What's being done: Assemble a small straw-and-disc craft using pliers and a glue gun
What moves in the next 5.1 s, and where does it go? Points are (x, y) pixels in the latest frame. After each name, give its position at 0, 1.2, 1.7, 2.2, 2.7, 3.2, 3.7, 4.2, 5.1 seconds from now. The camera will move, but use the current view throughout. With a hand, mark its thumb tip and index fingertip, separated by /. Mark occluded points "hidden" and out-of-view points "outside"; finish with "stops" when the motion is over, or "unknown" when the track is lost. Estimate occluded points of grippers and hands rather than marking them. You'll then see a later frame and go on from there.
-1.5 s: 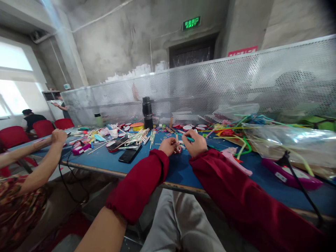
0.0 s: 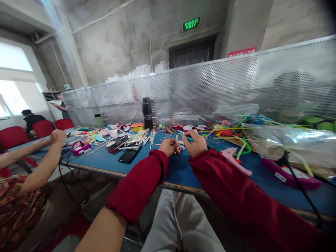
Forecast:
teal-handled pliers: (190, 139) (189, 140) (190, 140) (196, 143) (194, 145) stops
left hand: (179, 144)/(178, 146) (180, 143)/(178, 145) (182, 144)/(179, 146) (180, 148)/(180, 151) (180, 149)/(179, 153) stops
right hand: (184, 135)/(184, 138) (184, 136)/(184, 138) (184, 137)/(183, 137) (189, 140)/(191, 141) (187, 142)/(189, 144) stops

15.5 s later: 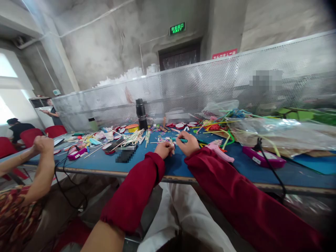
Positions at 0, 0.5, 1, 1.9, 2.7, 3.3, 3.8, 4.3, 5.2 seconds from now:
teal-handled pliers: (183, 141) (184, 140) (184, 140) (185, 134) (183, 130) (184, 132) (184, 132) (184, 132) (186, 131)
short pale straw piece: (171, 142) (171, 142) (171, 142) (171, 136) stops
left hand: (174, 146)/(173, 150) (174, 146)/(173, 150) (174, 147)/(173, 150) (175, 140)/(173, 144) (174, 137)/(172, 141) (175, 138)/(172, 143) (176, 139)/(174, 143) (175, 138)/(174, 143) (172, 139)/(171, 143)
right hand: (178, 139)/(179, 140) (178, 138)/(180, 140) (178, 138)/(180, 140) (179, 132)/(180, 134) (177, 128)/(178, 130) (178, 130)/(180, 132) (177, 131)/(179, 133) unknown

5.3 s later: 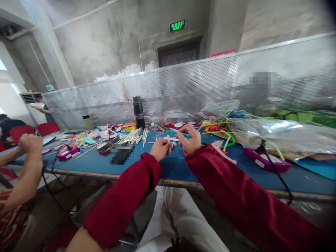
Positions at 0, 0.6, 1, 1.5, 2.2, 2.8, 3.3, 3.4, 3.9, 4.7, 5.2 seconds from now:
teal-handled pliers: (186, 135) (189, 152) (186, 157) (189, 158) stops
short pale straw piece: (169, 139) (170, 151) stops
left hand: (172, 143)/(170, 148) (174, 152)/(174, 157) (174, 154)/(174, 161) (175, 156)/(174, 164) stops
right hand: (179, 131)/(180, 134) (182, 148)/(183, 149) (181, 154)/(182, 153) (183, 154)/(183, 154) stops

